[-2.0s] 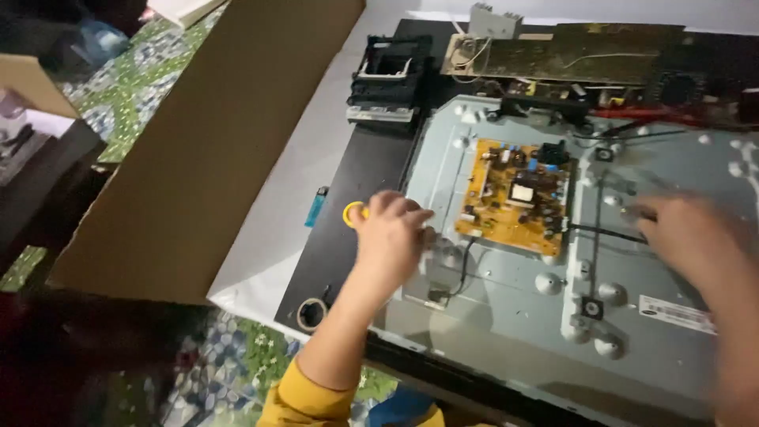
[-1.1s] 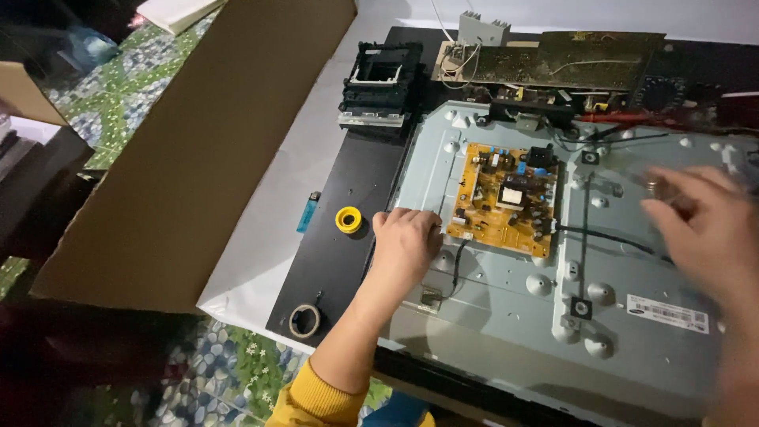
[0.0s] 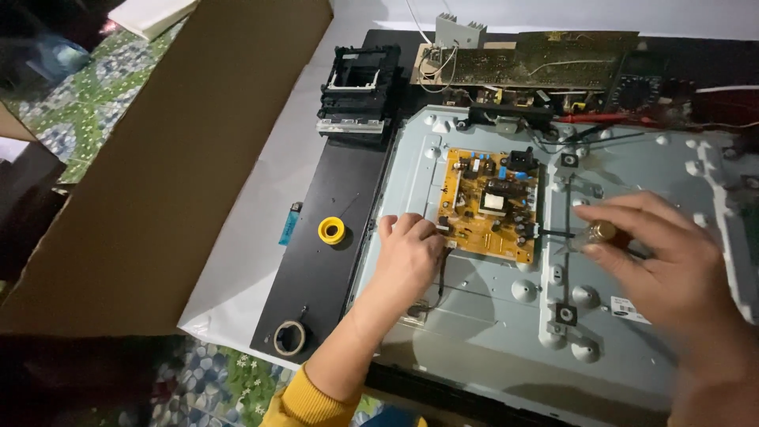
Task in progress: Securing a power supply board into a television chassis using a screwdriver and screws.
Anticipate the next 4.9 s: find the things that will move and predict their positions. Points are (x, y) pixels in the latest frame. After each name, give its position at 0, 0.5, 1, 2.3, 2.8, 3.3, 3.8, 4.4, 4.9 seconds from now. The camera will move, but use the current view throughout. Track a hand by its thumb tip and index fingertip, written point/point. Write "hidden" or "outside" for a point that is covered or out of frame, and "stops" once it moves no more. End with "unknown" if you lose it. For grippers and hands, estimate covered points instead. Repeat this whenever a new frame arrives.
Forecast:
clear-handled screwdriver with gold cap: (595, 235) (623, 253) (634, 280) (619, 297) (623, 299) (621, 299) stops
left hand: (436, 241)/(435, 252) (424, 240)/(438, 232) (422, 243)/(434, 252) (426, 240)/(444, 247) (427, 242)/(439, 247) (423, 241)/(433, 251) (415, 246)/(429, 249) (438, 238)/(439, 239) (430, 239)/(428, 243)
right hand: (586, 245)/(582, 213) (623, 264)/(620, 238) (623, 294)/(627, 261) (612, 307)/(605, 278) (612, 311)/(608, 280) (609, 309)/(601, 282) (608, 313)/(600, 281) (606, 313)/(599, 284) (610, 314)/(595, 285)

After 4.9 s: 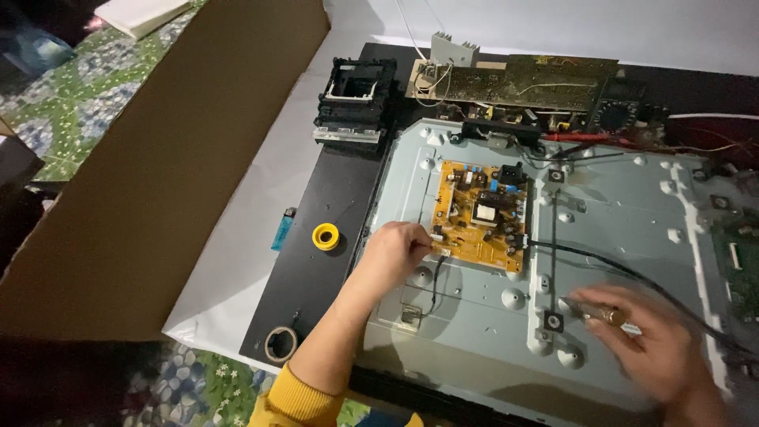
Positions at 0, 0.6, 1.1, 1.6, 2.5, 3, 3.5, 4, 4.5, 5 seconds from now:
clear-handled screwdriver with gold cap: (598, 312) (598, 313) (619, 300) (483, 213) (456, 226) (454, 227) (451, 222) (448, 223) (451, 223) (447, 218)
right hand: (591, 324)/(578, 296) (590, 327)/(581, 296) (603, 308)/(594, 285) (479, 222)/(468, 207) (452, 229)/(445, 219) (450, 230)/(443, 220) (444, 229)/(437, 219) stops

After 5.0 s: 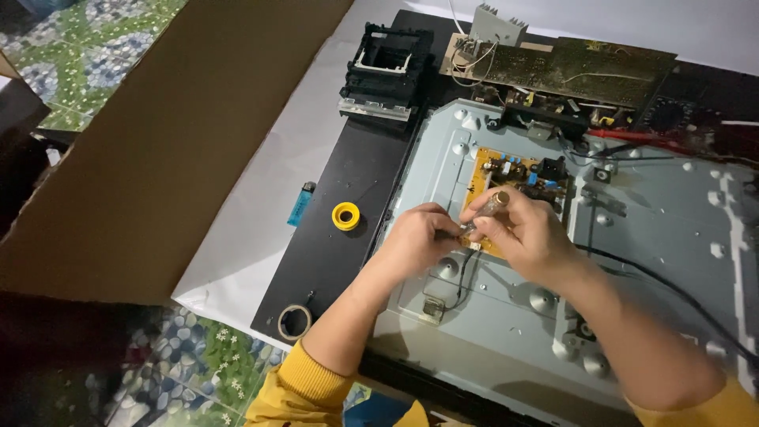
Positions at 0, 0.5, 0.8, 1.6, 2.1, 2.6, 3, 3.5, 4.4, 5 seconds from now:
left hand: (459, 247)/(462, 236) (462, 244)/(460, 238) (461, 240)/(461, 235) (464, 244)/(461, 235) (462, 244)/(462, 234) (476, 248)/(464, 222) (473, 241)/(462, 231) (475, 247)/(473, 221) (490, 233)/(477, 216) (488, 235)/(488, 209)

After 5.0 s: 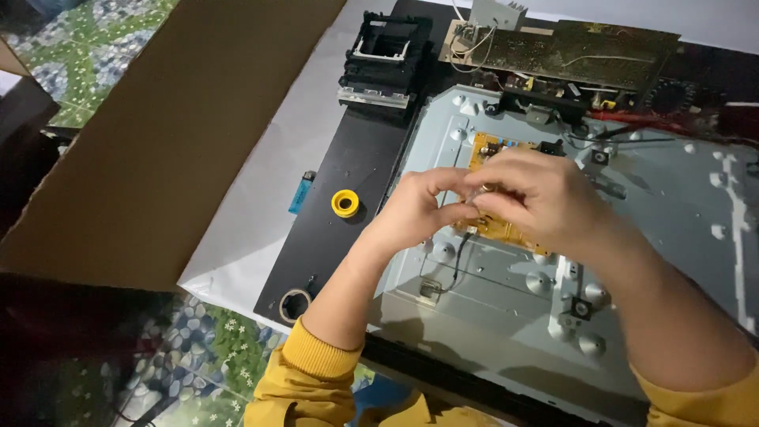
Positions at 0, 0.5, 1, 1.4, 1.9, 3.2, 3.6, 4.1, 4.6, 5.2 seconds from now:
clear-handled screwdriver with gold cap: (480, 192) (482, 188) (483, 191) (488, 188) (488, 187) (483, 183) (481, 185) (473, 189) (473, 185) (513, 191)
left hand: (483, 215)/(482, 189) (479, 211)/(482, 175) (488, 222)/(487, 184) (485, 222)/(492, 178) (490, 220)/(491, 180) (493, 220)/(484, 189) (495, 217)/(479, 189) (487, 212)/(474, 203) (489, 210)/(482, 195) (529, 208)/(515, 193)
right hand: (467, 193)/(465, 182) (478, 189)/(483, 178) (471, 193)/(490, 182) (473, 194)/(498, 181) (474, 189)/(497, 180) (471, 190)/(490, 183) (472, 187)/(479, 185) (475, 191)/(482, 187) (475, 194)/(478, 184) (496, 198)/(505, 178)

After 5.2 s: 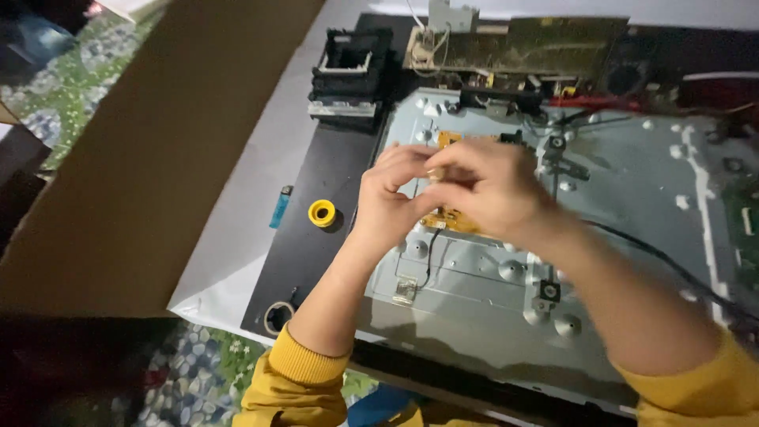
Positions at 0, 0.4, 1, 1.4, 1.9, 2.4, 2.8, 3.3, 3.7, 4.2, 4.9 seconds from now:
clear-handled screwdriver with gold cap: (436, 177) (607, 211) (619, 267) (620, 279) (630, 277) (628, 284) (620, 266) (608, 262) (597, 258) (594, 256) (554, 204)
left hand: (457, 191)/(443, 179) (498, 229)/(503, 196) (507, 263)/(498, 265) (494, 228)/(490, 238) (496, 228)/(494, 230) (488, 228)/(489, 235) (501, 241)/(485, 250) (497, 238)/(499, 247) (517, 239)/(495, 238) (502, 232)/(501, 232) (503, 236)/(505, 233)
right hand: (424, 185)/(427, 167) (616, 225)/(606, 190) (620, 288)/(616, 249) (622, 294)/(618, 265) (630, 293)/(630, 260) (631, 303)/(629, 269) (621, 286)/(616, 247) (604, 282)/(603, 244) (595, 277)/(592, 246) (595, 274)/(587, 243) (551, 211)/(553, 192)

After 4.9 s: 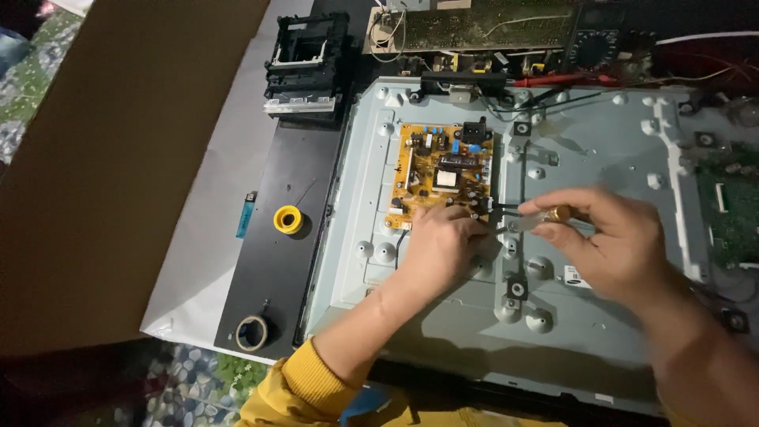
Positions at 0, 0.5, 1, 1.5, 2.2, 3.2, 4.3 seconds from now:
clear-handled screwdriver with gold cap: (536, 219) (526, 218) (517, 214) (516, 216) (518, 206) (511, 208) (517, 199)
left hand: (485, 243)/(488, 240) (482, 242)/(480, 243) (471, 235)/(480, 234) (489, 240)/(487, 240) (488, 243)/(486, 231) (481, 238)/(476, 246) (464, 229)/(484, 229)
right hand: (533, 228)/(535, 206) (522, 228)/(522, 206) (514, 225)/(515, 203) (517, 225)/(509, 203) (528, 211)/(507, 187) (518, 212)/(501, 189) (499, 199)/(524, 190)

